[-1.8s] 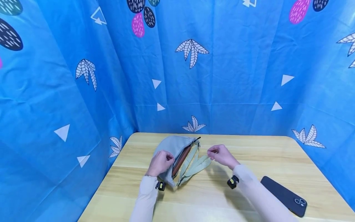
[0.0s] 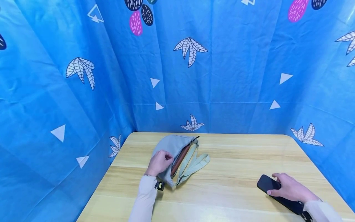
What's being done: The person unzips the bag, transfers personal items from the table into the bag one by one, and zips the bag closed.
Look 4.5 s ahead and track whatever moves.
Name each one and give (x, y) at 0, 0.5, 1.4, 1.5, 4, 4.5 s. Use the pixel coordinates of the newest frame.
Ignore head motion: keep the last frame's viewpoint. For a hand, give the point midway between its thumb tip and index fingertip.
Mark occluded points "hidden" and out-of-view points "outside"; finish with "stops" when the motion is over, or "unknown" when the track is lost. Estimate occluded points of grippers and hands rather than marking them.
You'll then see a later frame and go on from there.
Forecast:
right hand: (269, 185) (273, 190) (275, 194) (275, 195) unknown

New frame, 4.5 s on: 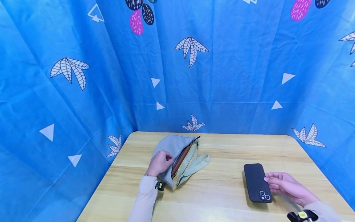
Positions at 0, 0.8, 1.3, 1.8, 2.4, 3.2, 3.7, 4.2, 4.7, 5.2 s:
black smartphone: hidden (240, 173) (228, 168) (215, 164) (199, 164) (193, 164) (189, 164) (187, 162) (183, 159) (181, 156)

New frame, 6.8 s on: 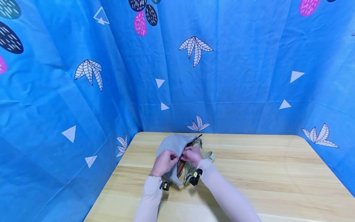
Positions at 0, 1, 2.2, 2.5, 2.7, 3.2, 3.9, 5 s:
gray fabric shoulder bag: (179, 155) (179, 157) (178, 159) (178, 159) (179, 159) (187, 156) (202, 157) (209, 160)
left hand: (176, 160) (177, 162) (153, 167) (154, 166) (155, 166) (161, 160) (175, 153) (183, 150)
right hand: (180, 153) (192, 149) (196, 143) (199, 145) (202, 147) (213, 151) (232, 167) (240, 178)

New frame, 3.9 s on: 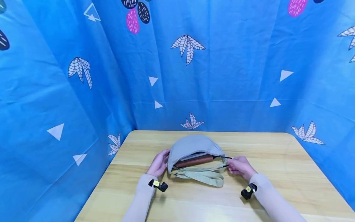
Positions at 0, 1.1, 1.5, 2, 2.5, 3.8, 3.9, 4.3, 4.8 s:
gray fabric shoulder bag: (195, 155) (201, 157) stops
left hand: (168, 151) (176, 148) (178, 144) (206, 158) (219, 165) (224, 168) (224, 168) (226, 170) (222, 170)
right hand: (224, 164) (231, 174) (238, 164) (233, 170) (233, 169) (232, 164) stops

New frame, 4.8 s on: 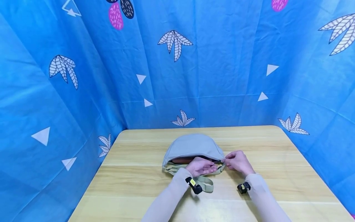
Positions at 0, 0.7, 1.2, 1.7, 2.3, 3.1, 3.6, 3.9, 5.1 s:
left hand: (214, 166) (214, 163) (212, 164) (211, 164) (210, 164) (209, 165) (206, 163) (205, 164) (202, 164)

